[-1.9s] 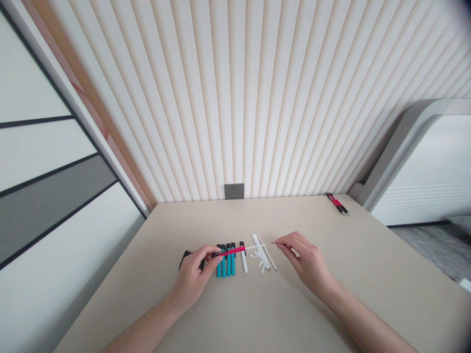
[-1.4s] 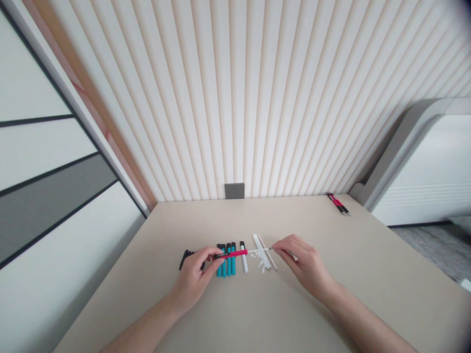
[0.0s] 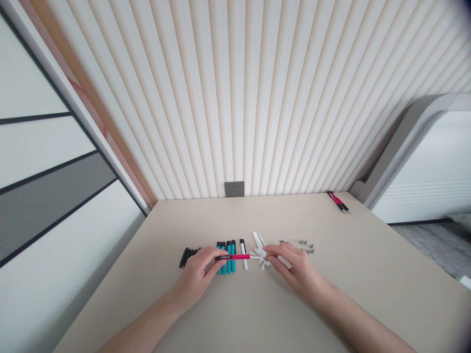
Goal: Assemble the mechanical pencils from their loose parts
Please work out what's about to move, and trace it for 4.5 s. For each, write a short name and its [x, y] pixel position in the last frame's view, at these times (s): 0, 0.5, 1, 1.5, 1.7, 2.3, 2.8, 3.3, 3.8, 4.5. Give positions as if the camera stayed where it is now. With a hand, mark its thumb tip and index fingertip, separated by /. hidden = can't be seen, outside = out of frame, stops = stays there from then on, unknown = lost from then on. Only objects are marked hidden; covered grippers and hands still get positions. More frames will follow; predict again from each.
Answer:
red mechanical pencil barrel: [238, 257] [240, 263] [241, 260] [247, 282] [250, 291] [253, 303] [242, 270] [234, 251] [235, 252] [246, 266]
small metal spring: [264, 258] [266, 261] [267, 262] [278, 292] [281, 305] [284, 319] [269, 271] [260, 247] [261, 249] hidden
black pencil grip sleeve: hidden hidden hidden [201, 258] [201, 258] [202, 263] [261, 232] [279, 246] [279, 246] [268, 264]
left hand: [223, 260]/[227, 256] [225, 268]/[229, 264] [226, 265]/[230, 261] [234, 286]/[238, 281] [236, 293]/[239, 289] [238, 304]/[242, 298] [229, 275]/[233, 271] [219, 257]/[224, 252] [220, 258]/[224, 254] [231, 271]/[236, 267]
right hand: [272, 259]/[264, 252] [271, 264]/[263, 257] [277, 255]/[267, 247] [271, 247]/[264, 246] [239, 250]/[233, 251] [206, 254]/[209, 257] [265, 235]/[259, 232] [285, 250]/[278, 247] [284, 250]/[277, 248] [270, 268]/[263, 265]

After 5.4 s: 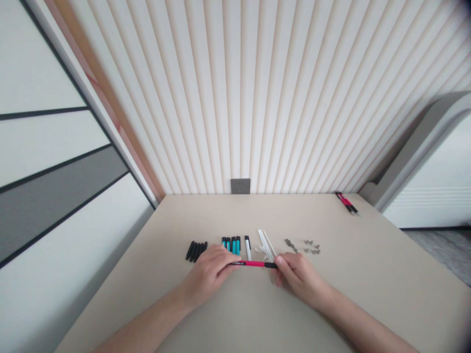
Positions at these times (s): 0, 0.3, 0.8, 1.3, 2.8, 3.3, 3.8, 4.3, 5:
red mechanical pencil barrel: [252, 264] [250, 257] [250, 259] [250, 258] [252, 262] [247, 252] [250, 256] [247, 252] [251, 256]
black pencil grip sleeve: [272, 266] [269, 256] [270, 259] [270, 258] [271, 261] [265, 250] [267, 255] [265, 249] [269, 255]
silver cone pencil tip: hidden hidden hidden hidden hidden hidden [307, 241] [283, 245] [279, 254]
left hand: [237, 266]/[241, 262] [232, 261]/[237, 257] [233, 263]/[237, 259] [233, 262]/[236, 259] [234, 265]/[234, 262] [230, 257]/[230, 254] [231, 261]/[231, 259] [229, 258]/[230, 256] [233, 262]/[233, 260]
right hand: [275, 257]/[278, 284] [276, 259]/[272, 254] [275, 264]/[271, 264] [277, 262]/[273, 258] [275, 266]/[270, 264] [304, 230]/[299, 227] [304, 238]/[305, 242] [285, 247]/[281, 243] [279, 254]/[277, 255]

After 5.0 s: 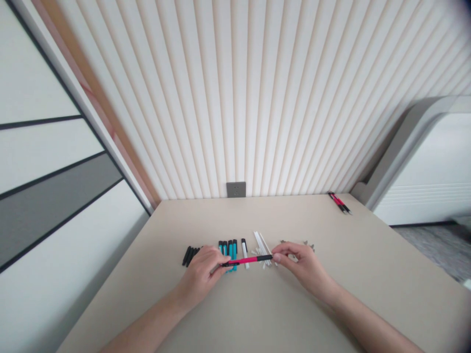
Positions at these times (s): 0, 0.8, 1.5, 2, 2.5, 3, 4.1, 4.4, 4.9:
red mechanical pencil barrel: [247, 260] [248, 263] [242, 256] [253, 261] [252, 275] [252, 274] [250, 261] [268, 228] [333, 203]
black pencil grip sleeve: [264, 258] [264, 262] [257, 269] [254, 279] [251, 296] [251, 294] [257, 277] [282, 239] hidden
silver cone pencil tip: [274, 256] [274, 261] hidden hidden [251, 312] [251, 310] hidden hidden hidden
left hand: [230, 266]/[230, 265] [229, 266]/[229, 264] [226, 247]/[223, 235] [255, 255]/[251, 231] [255, 265]/[254, 243] [255, 263]/[253, 241] [245, 256]/[236, 233] [245, 252]/[242, 230] [259, 264]/[263, 268]
right hand: [274, 256]/[272, 258] [274, 260]/[274, 271] [262, 276]/[268, 290] [254, 285]/[262, 298] [264, 271]/[264, 284] [264, 274]/[263, 285] [260, 289]/[263, 289] [282, 243]/[278, 243] [338, 212]/[339, 216]

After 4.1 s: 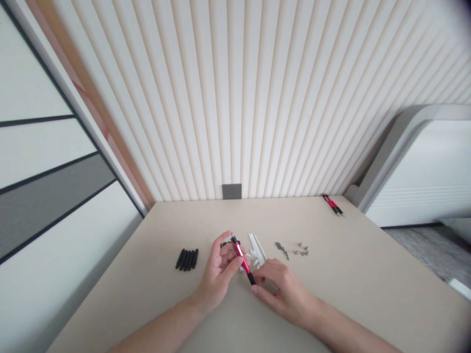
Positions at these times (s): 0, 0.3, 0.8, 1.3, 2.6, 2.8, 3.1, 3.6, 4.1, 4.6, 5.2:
red mechanical pencil barrel: [244, 263] [263, 229] [327, 205] stops
black pencil grip sleeve: [251, 278] [276, 241] hidden hidden hidden hidden hidden hidden hidden hidden hidden
left hand: [239, 258]/[231, 234] [239, 254]/[236, 232] [253, 266]/[257, 270] [253, 270]/[258, 276] [246, 292]/[262, 292] [211, 259]/[222, 255] [194, 263]/[198, 240] [190, 276]/[200, 253] [189, 273]/[202, 251] [189, 275]/[201, 248] [190, 263]/[199, 243]
right hand: [254, 290]/[256, 291] [276, 245]/[272, 245] [332, 213]/[333, 218] [333, 214]/[333, 215] [335, 214]/[334, 213] [329, 214]/[328, 213] [328, 215]/[328, 214] stops

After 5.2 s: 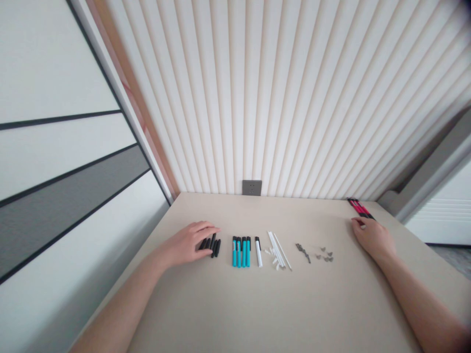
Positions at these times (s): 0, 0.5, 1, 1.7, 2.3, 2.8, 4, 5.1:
black pencil grip sleeve: [218, 248] [221, 244] [239, 273] [231, 260] [221, 250] hidden hidden hidden
white mechanical pencil barrel: [259, 251] [259, 251] [259, 251] [259, 251] [259, 251] [259, 251] [254, 236] [248, 243]
left hand: [211, 250]/[220, 232] [220, 256]/[224, 232] [237, 286]/[247, 262] [232, 271]/[242, 254] [218, 257]/[232, 242] [236, 269]/[245, 237] [245, 272]/[255, 243] [238, 246]/[242, 244]
right hand: [353, 221]/[352, 222] [352, 221]/[352, 221] [353, 221]/[351, 221] [317, 220]/[314, 218] [312, 225]/[308, 223] [310, 226]/[305, 224] [258, 249]/[253, 246] [268, 245]/[264, 244]

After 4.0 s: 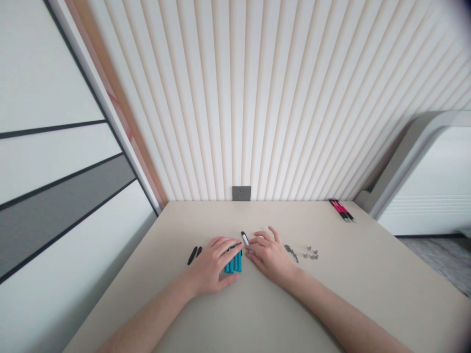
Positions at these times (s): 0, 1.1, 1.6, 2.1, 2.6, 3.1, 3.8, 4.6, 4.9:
white mechanical pencil barrel: [246, 241] [240, 248] [246, 253] [238, 248] [243, 254] [240, 250] [243, 252] [245, 257] [246, 259]
thin white inner pencil tube: [273, 253] [273, 253] [273, 253] [273, 253] [272, 250] [270, 242] [262, 252] [262, 258] [261, 256]
left hand: [238, 278]/[247, 248] [231, 252]/[235, 250] [236, 260]/[239, 259] [233, 257]/[237, 256] [231, 255]/[235, 254] [230, 252]/[233, 251] [232, 255]/[236, 254] [234, 261]/[238, 260] [234, 263]/[239, 262]
right hand: [250, 254]/[245, 251] [259, 249]/[256, 248] [260, 249]/[256, 248] [269, 242]/[266, 241] [276, 250]/[277, 257] [278, 244]/[273, 246] [273, 253]/[266, 254] [268, 258]/[261, 251] [272, 261]/[261, 259]

